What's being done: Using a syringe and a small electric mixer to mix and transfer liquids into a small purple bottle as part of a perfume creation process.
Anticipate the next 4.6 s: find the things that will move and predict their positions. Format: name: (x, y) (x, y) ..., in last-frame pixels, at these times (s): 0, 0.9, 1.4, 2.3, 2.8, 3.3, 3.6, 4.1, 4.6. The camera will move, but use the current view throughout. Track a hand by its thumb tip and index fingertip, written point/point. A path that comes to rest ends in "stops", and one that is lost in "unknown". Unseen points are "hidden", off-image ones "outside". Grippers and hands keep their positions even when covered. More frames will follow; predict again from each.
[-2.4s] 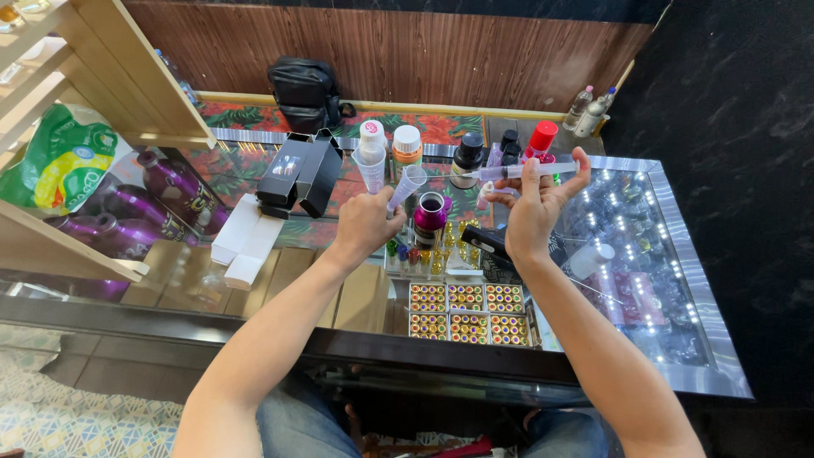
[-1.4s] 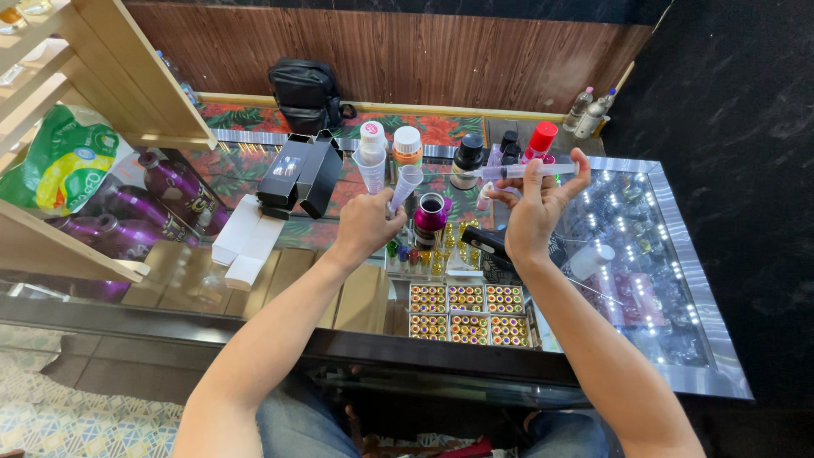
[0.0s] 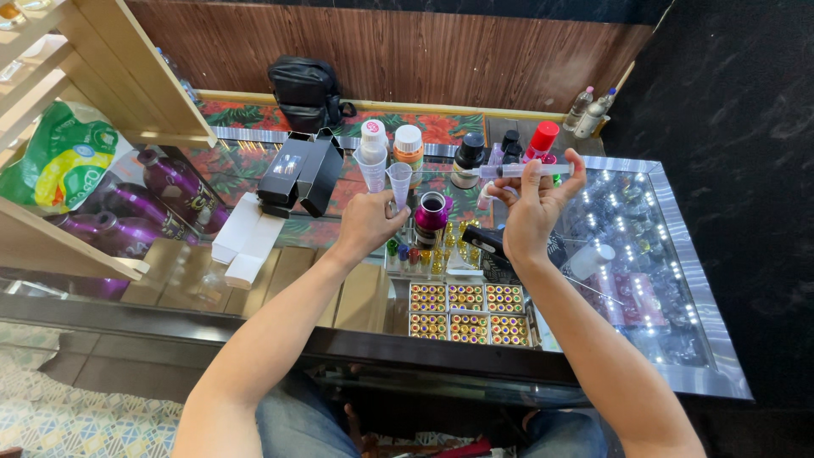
right hand: (539, 165)/(569, 153) (539, 165)/(565, 152) (541, 165)/(566, 152) (542, 164)/(564, 151) (542, 164)/(562, 150) (544, 165)/(561, 150) (544, 165)/(559, 151) (538, 164)/(552, 152) (537, 164)/(551, 152)

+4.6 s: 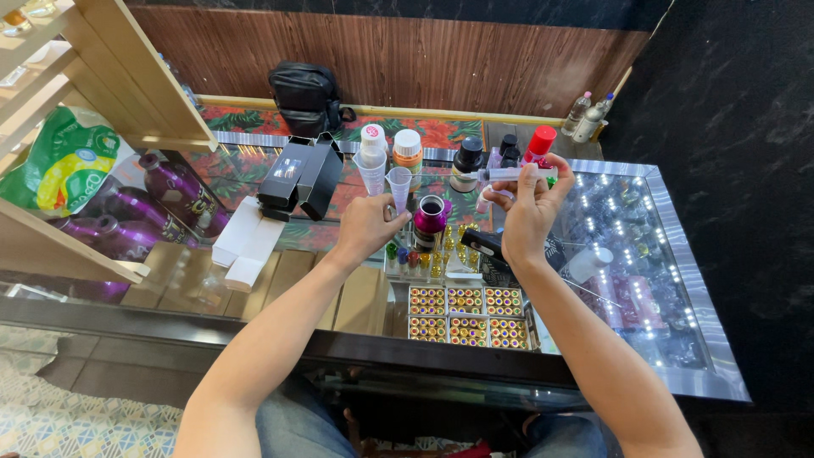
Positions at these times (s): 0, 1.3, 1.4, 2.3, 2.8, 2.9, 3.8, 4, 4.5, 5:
clear plastic syringe: (516, 174) (523, 174) (523, 174) (528, 174) (525, 177) (523, 177) (520, 179) (520, 179) (521, 179) (536, 176)
small purple metal bottle: (429, 221) (429, 221) (429, 221) (407, 218) stops
left hand: (408, 216)/(398, 213) (407, 207)/(394, 222) (413, 206)/(401, 215) (415, 245)/(401, 215) stops
right hand: (534, 167)/(549, 156) (541, 167)/(556, 158) (542, 168)/(556, 157) (552, 169)/(570, 163) (546, 170)/(562, 160) (545, 170)/(562, 159) (543, 169)/(553, 162) (545, 170)/(554, 161) (547, 170)/(557, 162) (556, 167)/(572, 156)

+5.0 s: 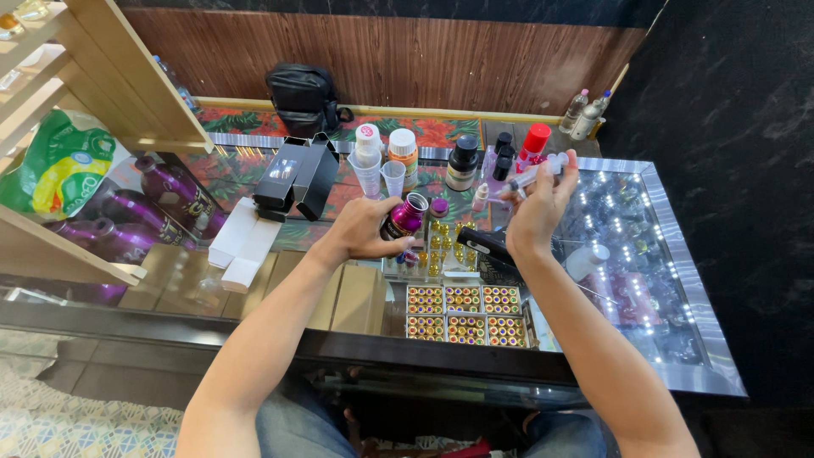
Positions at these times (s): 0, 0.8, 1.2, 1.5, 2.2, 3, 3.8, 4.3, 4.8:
small purple metal bottle: (404, 219) (414, 221) (417, 226) (419, 226) stops
left hand: (412, 245)/(400, 216) (425, 252)/(408, 224) (428, 253)/(416, 222) (427, 255)/(419, 220) (425, 260)/(427, 217) stops
right hand: (551, 165)/(567, 153) (467, 213)/(445, 184) (460, 217)/(456, 213) (446, 226)/(434, 201) (449, 211)/(431, 192) (427, 219)/(435, 202) (433, 212)/(426, 204) stops

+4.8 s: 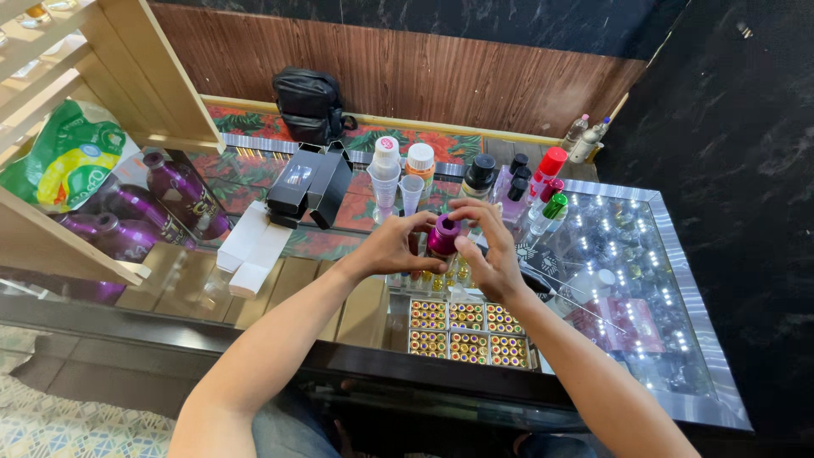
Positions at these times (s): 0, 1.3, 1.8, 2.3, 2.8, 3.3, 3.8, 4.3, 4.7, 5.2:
small purple metal bottle: (441, 239) (440, 240) (440, 239) (446, 232) (451, 226) (452, 209) (451, 187) (449, 174) stops
purple bottle cap: (449, 224) (447, 223) (448, 224) (453, 217) (456, 209) (457, 193) (455, 171) (453, 157) stops
narrow clear measuring cup: (411, 195) (411, 195) (411, 195) (411, 195) (411, 195) (410, 198) (413, 199) (419, 204) (437, 214) (448, 215)
left hand: (443, 272)/(448, 228) (445, 274)/(450, 235) (441, 270)/(448, 231) (444, 269)/(433, 236) (415, 230)/(399, 218) (415, 225)/(409, 218) (414, 228)/(408, 221) (419, 233)/(416, 225) (433, 248)/(426, 236) (402, 217)/(379, 203)
right hand: (454, 234)/(450, 218) (447, 234)/(447, 228) (445, 233)/(460, 231) (443, 241)/(450, 204) (456, 254)/(455, 205) (445, 233)/(466, 232) (446, 231)/(446, 214) (444, 222)/(444, 200) (421, 235)/(439, 209) (433, 233)/(459, 204)

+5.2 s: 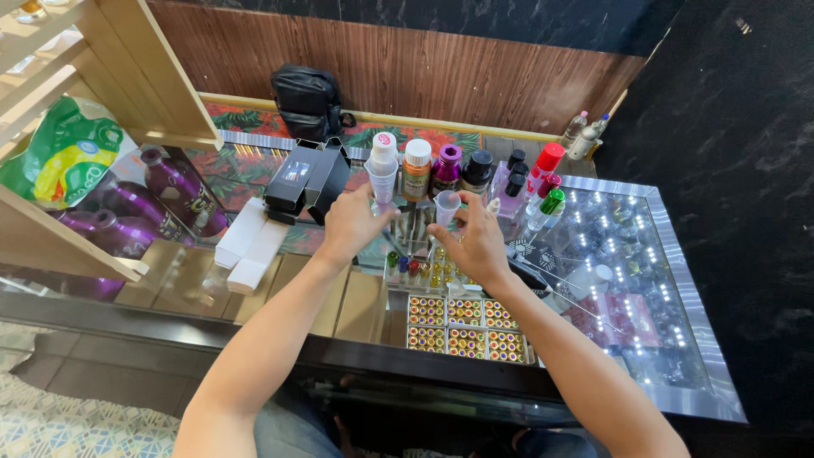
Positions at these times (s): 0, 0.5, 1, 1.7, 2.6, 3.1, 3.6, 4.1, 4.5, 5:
narrow clear measuring cup: (445, 210) (485, 186) (477, 188) (476, 192) (473, 195) stops
wide clear measuring cup: (382, 183) (416, 197) (421, 201) (423, 214) (422, 217) stops
left hand: (400, 213)/(377, 199) (426, 230)/(407, 207) (430, 222)/(423, 185) (432, 233)/(427, 196) (435, 232)/(431, 199) stops
right hand: (431, 229)/(457, 200) (468, 201)/(485, 179) (474, 203)/(489, 173) (477, 204)/(477, 178) (481, 205)/(472, 180) stops

